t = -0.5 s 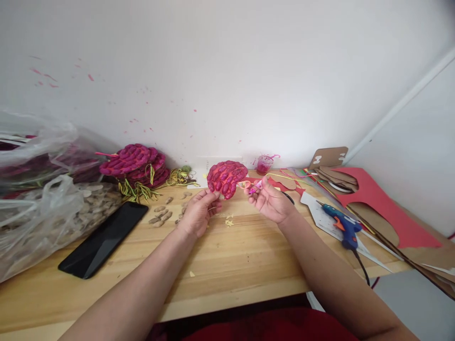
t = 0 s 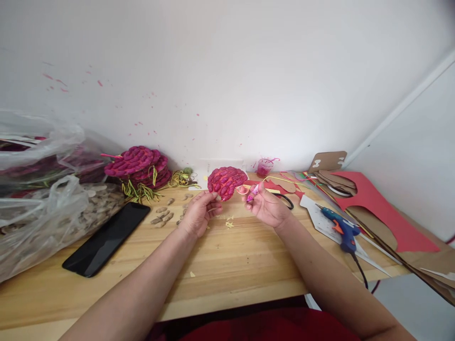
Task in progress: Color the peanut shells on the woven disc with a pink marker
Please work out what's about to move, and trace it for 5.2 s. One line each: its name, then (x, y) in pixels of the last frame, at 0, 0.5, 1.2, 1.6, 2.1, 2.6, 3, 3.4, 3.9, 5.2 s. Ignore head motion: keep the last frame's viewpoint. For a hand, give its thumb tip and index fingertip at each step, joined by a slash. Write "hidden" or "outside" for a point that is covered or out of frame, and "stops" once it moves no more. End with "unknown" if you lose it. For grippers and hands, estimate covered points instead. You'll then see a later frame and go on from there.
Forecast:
magenta peanut-shell disc: (226, 181) (225, 191) (225, 190) (220, 188) (220, 183) (216, 182) (217, 181) (225, 188) (232, 193) (244, 207)
pink and white marker: (254, 193) (247, 199) (236, 208) (233, 210) (231, 212) (231, 211) (235, 207) (287, 150) (272, 156) (271, 178)
left hand: (217, 194)/(215, 195) (215, 193)/(221, 195) (225, 203)/(229, 199) (221, 198)/(230, 196) (220, 193)/(225, 194) (222, 192)/(222, 197) (221, 190)/(218, 200) (223, 192)/(221, 200) (226, 198)/(225, 205) (233, 208)/(238, 213)
right hand: (256, 180)/(252, 192) (254, 186)/(247, 196) (240, 194)/(234, 202) (240, 196)/(231, 200) (239, 198)/(231, 203) (238, 198)/(232, 208) (243, 193)/(238, 204) (286, 141)/(285, 151) (266, 157)/(268, 159) (274, 169)/(273, 177)

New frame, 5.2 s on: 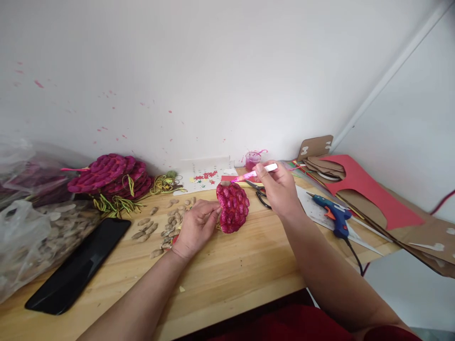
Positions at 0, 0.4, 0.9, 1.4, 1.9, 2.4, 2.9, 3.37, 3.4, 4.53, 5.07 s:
magenta peanut-shell disc: (232, 207) (227, 211) (218, 207) (215, 213) (218, 222) (219, 221) (217, 218) (222, 218) (221, 218) (195, 197) (220, 219)
pink and white marker: (255, 173) (256, 175) (257, 176) (258, 177) (252, 186) (249, 189) (249, 189) (247, 190) (248, 190) (254, 179) (255, 178)
left hand: (220, 210)/(227, 214) (217, 203)/(216, 212) (204, 203)/(200, 208) (202, 205)/(194, 213) (208, 209)/(200, 217) (210, 208)/(200, 218) (208, 206)/(199, 215) (211, 207)/(201, 218) (212, 207)/(201, 218) (179, 191)/(175, 201) (213, 211)/(209, 221)
right hand: (257, 163)/(259, 172) (259, 166)/(259, 174) (262, 167)/(262, 174) (264, 168)/(261, 174) (248, 184)/(249, 186) (244, 187)/(246, 190) (246, 187)/(247, 190) (243, 189)/(243, 191) (244, 189)/(243, 190) (251, 177)/(253, 178) (254, 172)/(256, 176)

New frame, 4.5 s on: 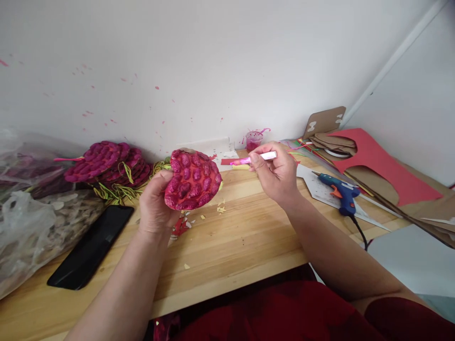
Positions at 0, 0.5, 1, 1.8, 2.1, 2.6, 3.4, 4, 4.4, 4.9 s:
magenta peanut-shell disc: (192, 180) (220, 201) (229, 208) (230, 208) (231, 205) (232, 206) (233, 207) (233, 207) (233, 206) (233, 202)
pink and white marker: (254, 158) (256, 157) (258, 143) (260, 131) (261, 129) (263, 151) (264, 169) (259, 169) (261, 169) (264, 166)
left hand: (174, 174)/(171, 185) (212, 193)/(208, 203) (223, 202)/(217, 212) (224, 200)/(219, 211) (222, 201)/(218, 210) (220, 205)/(219, 211) (220, 207)/(220, 213) (218, 207)/(221, 214) (218, 207)/(221, 215) (219, 197)/(217, 206)

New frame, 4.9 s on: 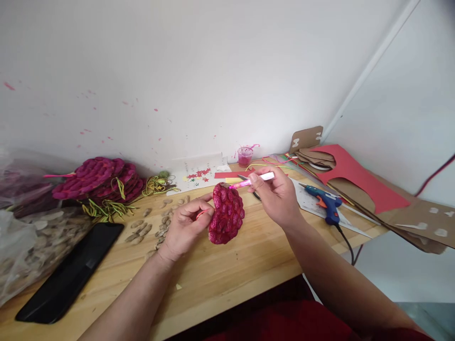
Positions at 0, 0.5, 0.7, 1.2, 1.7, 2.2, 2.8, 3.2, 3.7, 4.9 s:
pink and white marker: (253, 180) (254, 180) (251, 179) (250, 179) (252, 179) (249, 180) (246, 185) (248, 183) (249, 182) (251, 178)
left hand: (212, 211)/(211, 220) (212, 207)/(210, 217) (212, 207)/(210, 216) (209, 205)/(207, 216) (209, 204)/(204, 217) (207, 203)/(203, 216) (210, 207)/(207, 219) (210, 208)/(206, 219) (213, 209)/(209, 221) (209, 203)/(203, 216)
right hand: (251, 175)/(253, 177) (251, 173)/(254, 176) (249, 174)/(252, 176) (249, 173)/(252, 175) (249, 175)/(251, 178) (246, 177)/(247, 179) (242, 184)/(242, 185) (245, 182)/(245, 183) (247, 181)/(247, 182) (251, 174)/(251, 177)

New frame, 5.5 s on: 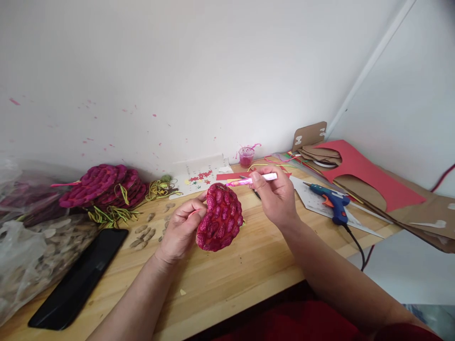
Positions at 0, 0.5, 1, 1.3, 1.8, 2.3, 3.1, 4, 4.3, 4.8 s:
pink and white marker: (254, 179) (252, 180) (244, 191) stops
right hand: (252, 174)/(254, 178) (251, 176)/(252, 179) (240, 192)/(240, 191) stops

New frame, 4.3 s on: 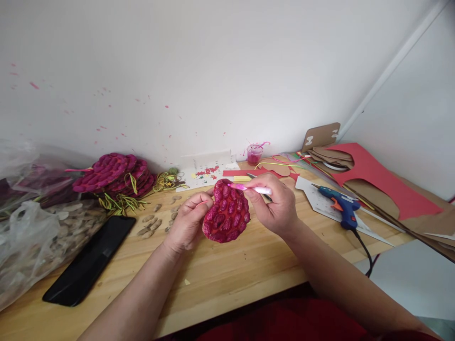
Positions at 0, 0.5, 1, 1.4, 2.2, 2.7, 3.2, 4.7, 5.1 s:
magenta peanut-shell disc: (227, 212) (225, 212) (224, 212) (226, 211) (225, 214) (221, 210) (219, 210) (217, 213) (219, 214)
pink and white marker: (251, 189) (252, 188) (253, 187) (252, 188) (251, 188) (254, 186) (257, 185) (261, 180) (261, 182)
left hand: (218, 200)/(211, 212) (217, 200)/(211, 210) (215, 198)/(208, 208) (217, 199)/(209, 209) (218, 200)/(210, 210) (212, 197)/(203, 207) (210, 197)/(202, 204) (206, 199)/(198, 204) (208, 202)/(201, 205)
right hand: (248, 189)/(247, 189) (250, 187)/(249, 189) (250, 187)/(249, 188) (249, 188)/(249, 189) (248, 188)/(248, 188) (252, 185)/(252, 186) (254, 185)/(254, 185) (262, 178)/(260, 180) (263, 178)/(261, 180)

